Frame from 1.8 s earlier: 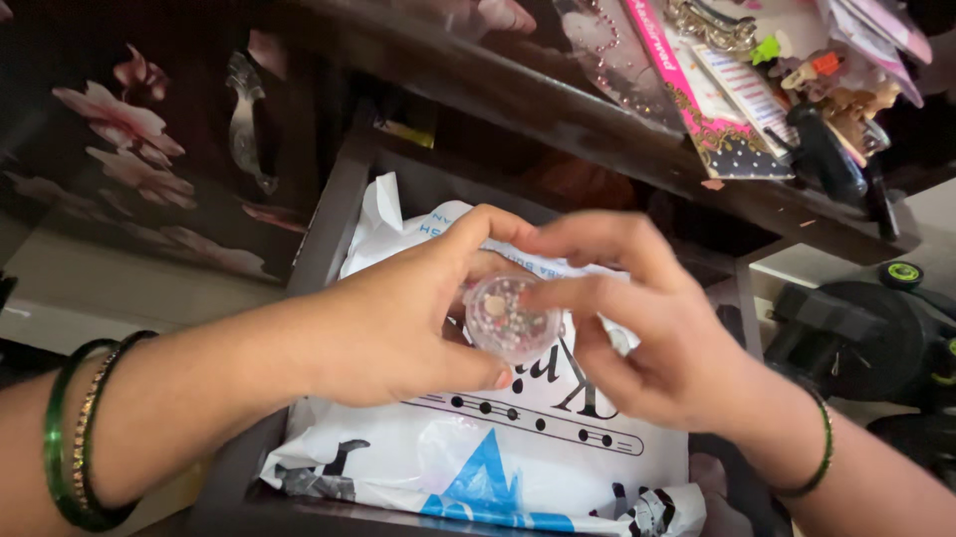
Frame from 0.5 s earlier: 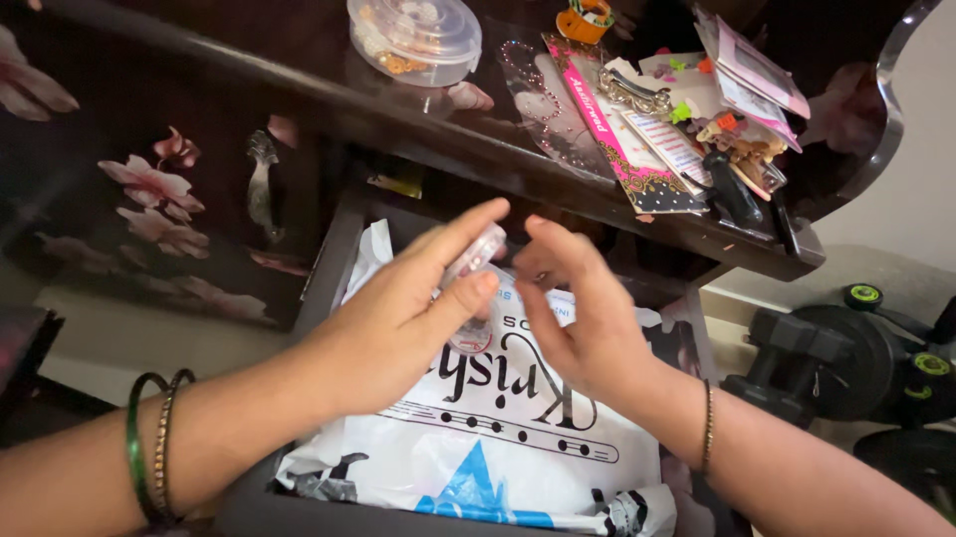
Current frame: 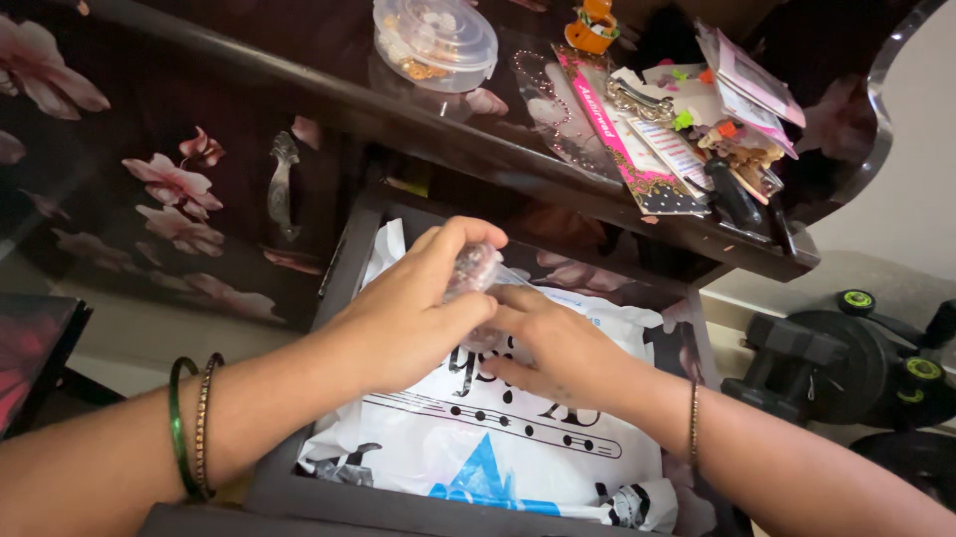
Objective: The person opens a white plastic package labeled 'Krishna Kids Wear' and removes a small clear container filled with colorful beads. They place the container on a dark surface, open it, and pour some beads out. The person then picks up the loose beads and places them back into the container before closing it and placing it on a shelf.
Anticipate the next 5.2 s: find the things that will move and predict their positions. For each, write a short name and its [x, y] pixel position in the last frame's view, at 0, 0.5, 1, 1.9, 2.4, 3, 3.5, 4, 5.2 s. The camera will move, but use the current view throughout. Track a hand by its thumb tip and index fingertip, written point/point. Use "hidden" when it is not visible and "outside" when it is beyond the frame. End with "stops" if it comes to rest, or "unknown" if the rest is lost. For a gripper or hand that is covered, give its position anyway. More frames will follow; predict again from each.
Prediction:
small clear round container of colorful beads: [474, 272] [477, 272] [476, 270] [479, 277] [513, 101] [467, 66] stops
small clear round container with pink and yellow gems: [484, 340] [511, 301] [495, 318] [495, 307] [516, 120] [483, 108] stops
bunch of small metal pins: hidden hidden hidden hidden hidden [588, 373] [579, 377] [553, 336] [570, 88]
left hand: [483, 299]/[493, 242] [498, 294]/[493, 242] [491, 301]/[508, 247] [520, 349]/[515, 242] [512, 164]/[531, 58] [557, 313]/[602, 220] [535, 393]/[552, 340] [544, 345]/[523, 351] [526, 101]/[510, 104]
right hand: [490, 373]/[474, 323] [498, 348]/[507, 291] [508, 361]/[500, 312] [508, 341]/[514, 263] [502, 352]/[494, 293] [595, 395]/[569, 349] [593, 389]/[576, 368] [561, 349]/[567, 324] [594, 118]/[602, 104]

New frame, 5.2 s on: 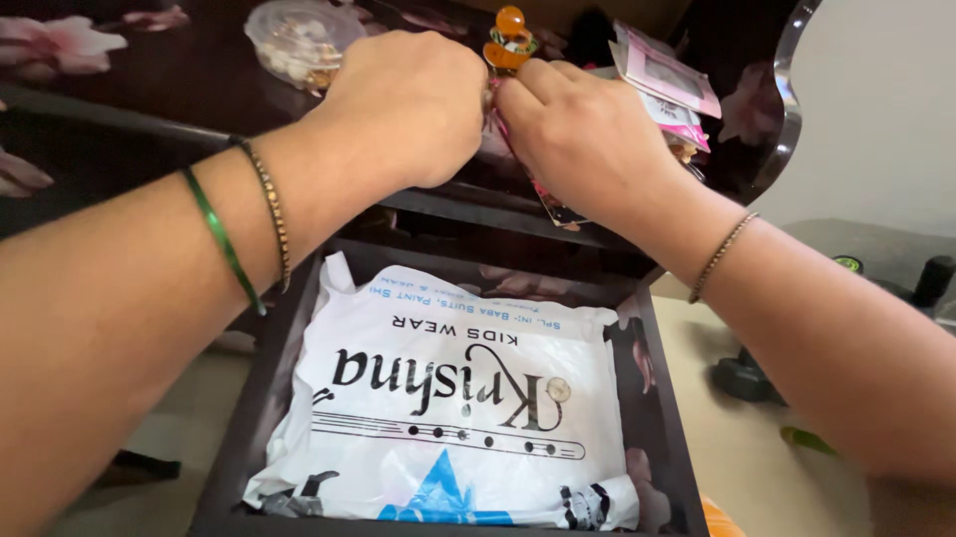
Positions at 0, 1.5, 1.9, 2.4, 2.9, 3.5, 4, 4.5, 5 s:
white Krishna Kids Wear plastic bag: [444, 397] [455, 386] [457, 378] [421, 340] [527, 294] [526, 304] [321, 374] outside outside
bunch of small metal pins: [490, 98] [473, 126] stops
left hand: [455, 114]/[444, 119] [430, 499]/[427, 488] [445, 374]/[471, 361] [459, 303]/[482, 264] [357, 277]/[397, 236] [348, 289]/[378, 252] [67, 303]/[44, 245] outside outside
right hand: [518, 123]/[521, 110] [559, 398]/[551, 374] [583, 352]/[570, 340] [626, 361]/[612, 311] [769, 294]/[791, 276] [743, 327]/[762, 316] [639, 343]/[652, 323] [114, 432]/[103, 361] outside

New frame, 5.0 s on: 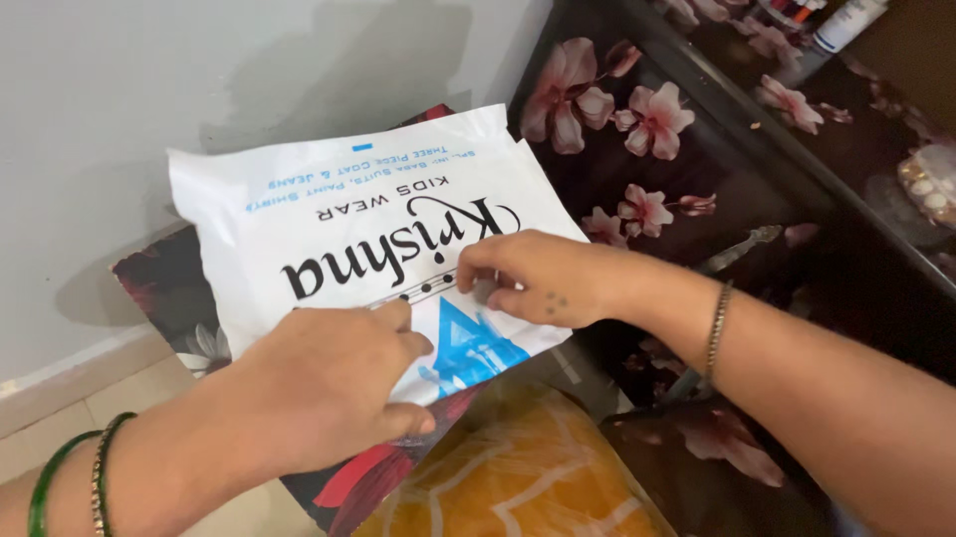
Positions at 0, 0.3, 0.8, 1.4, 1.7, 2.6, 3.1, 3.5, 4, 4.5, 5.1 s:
white Krishna Kids Wear plastic bag: [381, 251] [367, 265] hidden hidden hidden hidden hidden hidden hidden hidden hidden
left hand: [416, 428]/[405, 366] [444, 430]/[447, 356] [682, 441]/[657, 415] outside outside/[837, 536] outside outside outside outside outside outside
right hand: [500, 306]/[472, 289] [586, 316]/[540, 288] [813, 503]/[793, 486] outside/[954, 502] outside [934, 486]/[951, 493] [871, 527]/[873, 511] [839, 529]/[859, 519] [842, 518]/[880, 521] [839, 510]/[878, 518] [835, 506]/[875, 515]

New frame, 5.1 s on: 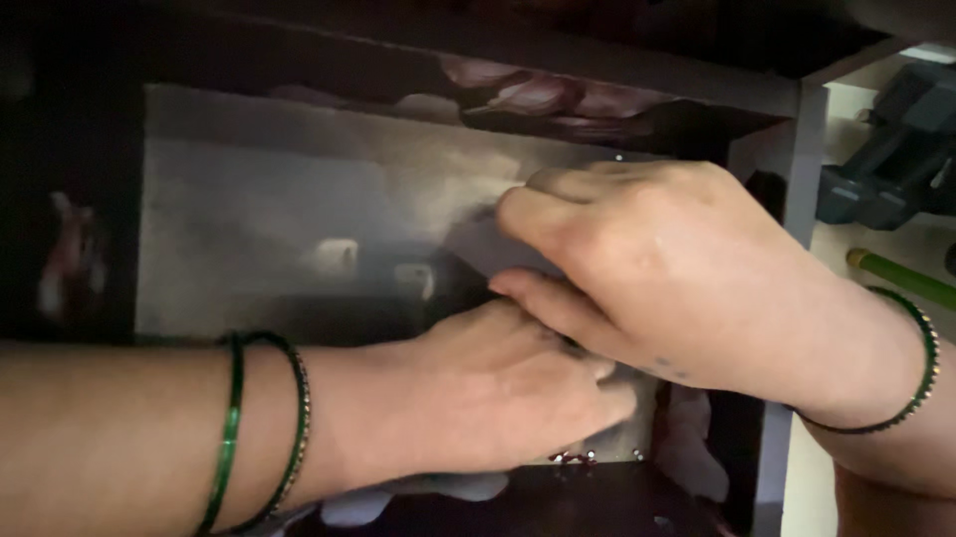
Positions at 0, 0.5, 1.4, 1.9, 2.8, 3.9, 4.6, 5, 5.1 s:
left hand: [563, 426]/[564, 416] [628, 454]/[598, 449] [661, 463]/[637, 435] [661, 412]/[654, 405] [578, 399]/[603, 376] [558, 447]/[632, 277] [286, 289]/[309, 260] [285, 269]/[305, 255] [281, 265]/[303, 251]
right hand: [505, 291]/[562, 254] [514, 302]/[556, 262] [515, 267]/[556, 231] [517, 266]/[551, 223] [504, 236]/[541, 206] [496, 182]/[522, 166] [543, 328]/[560, 337] [474, 327]/[466, 328] [487, 370]/[472, 351]

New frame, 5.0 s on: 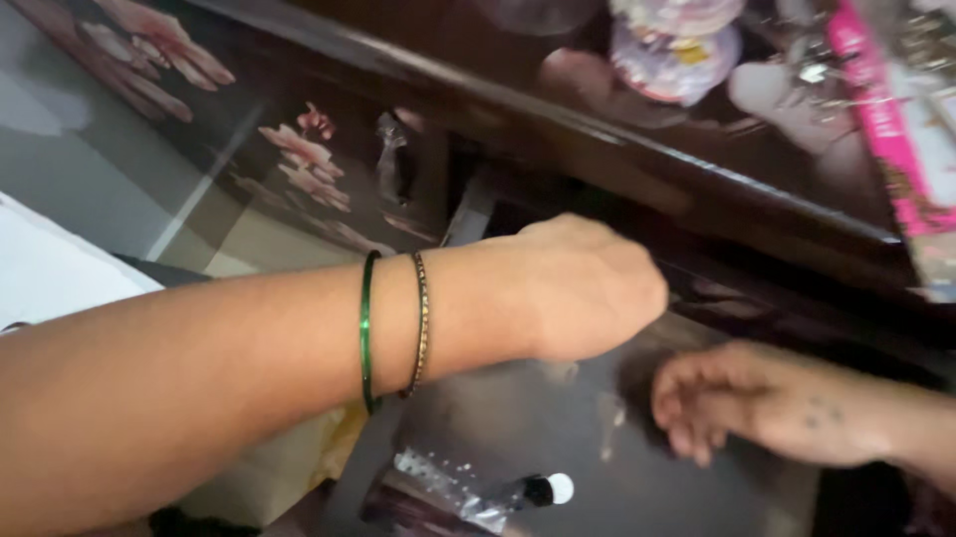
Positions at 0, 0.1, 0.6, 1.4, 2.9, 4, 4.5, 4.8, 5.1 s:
small clear round container of colorful beads: [677, 9] [677, 9] [677, 9] [677, 9] outside hidden outside stops
small clear round container with pink and yellow gems: [674, 61] [674, 61] [674, 61] [674, 61] [789, 28] hidden [651, 310] stops
small clear plastic pouch: [451, 491] [451, 491] [545, 414] [648, 292] outside stops
left hand: [594, 319]/[599, 316] [594, 315]/[599, 313] [586, 323]/[600, 300] [611, 300]/[635, 278] [664, 25]/outside [648, 345]/[653, 271] [636, 342]/[647, 279] stops
right hand: [674, 418]/[661, 418] [669, 458]/[650, 441] [596, 454]/[567, 394] [705, 356]/[687, 287] [761, 113]/[858, 31] [681, 352]/[655, 296] [862, 429]/[855, 375] [822, 440]/[818, 377] [819, 439]/[818, 377]

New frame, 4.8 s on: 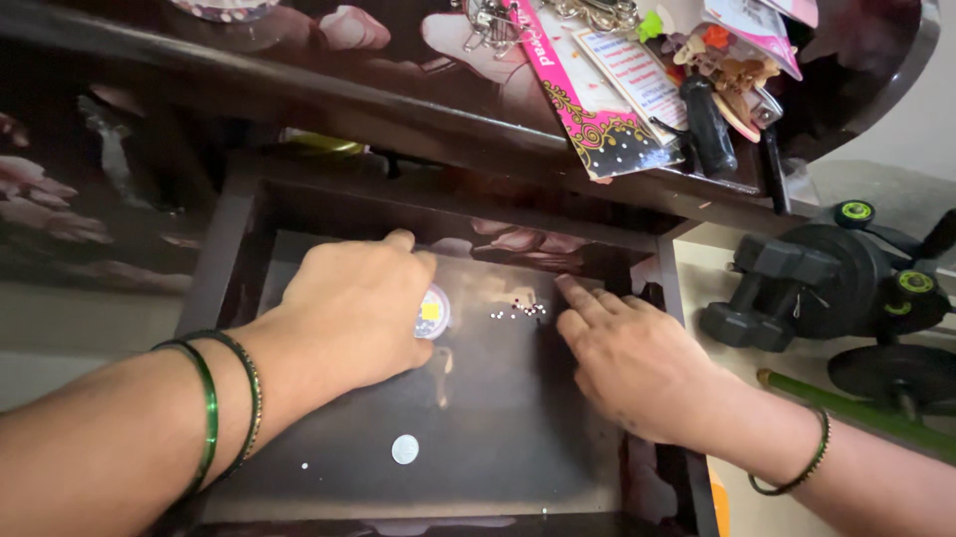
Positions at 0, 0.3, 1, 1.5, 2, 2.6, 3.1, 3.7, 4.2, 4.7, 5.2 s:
small clear round container with pink and yellow gems: [427, 312] [427, 314] [419, 315] [418, 315] [419, 315] [409, 317] [397, 305] [400, 314] stops
cluster of tiny loose beads: [523, 310] [523, 310] [487, 324] [467, 319] [474, 336] [474, 336] [444, 320] [464, 314] [431, 327] hidden hidden
left hand: [413, 350]/[411, 285] [414, 354]/[414, 288] [406, 351]/[418, 292] [405, 361]/[416, 297] [423, 352]/[421, 274] [404, 365]/[411, 278] [388, 348]/[413, 273] [393, 360]/[420, 254] [396, 360]/[423, 249] [394, 358]/[414, 257] [391, 360]/[413, 256]
right hand: [586, 374]/[571, 324] [580, 375]/[566, 325] [509, 320]/[501, 311] [496, 315]/[481, 316] [527, 346]/[490, 328] [499, 311]/[487, 305] [503, 346]/[449, 325] [477, 321]/[468, 314] [446, 314]/[438, 304] [484, 300]/[471, 307] [500, 339]/[474, 328]

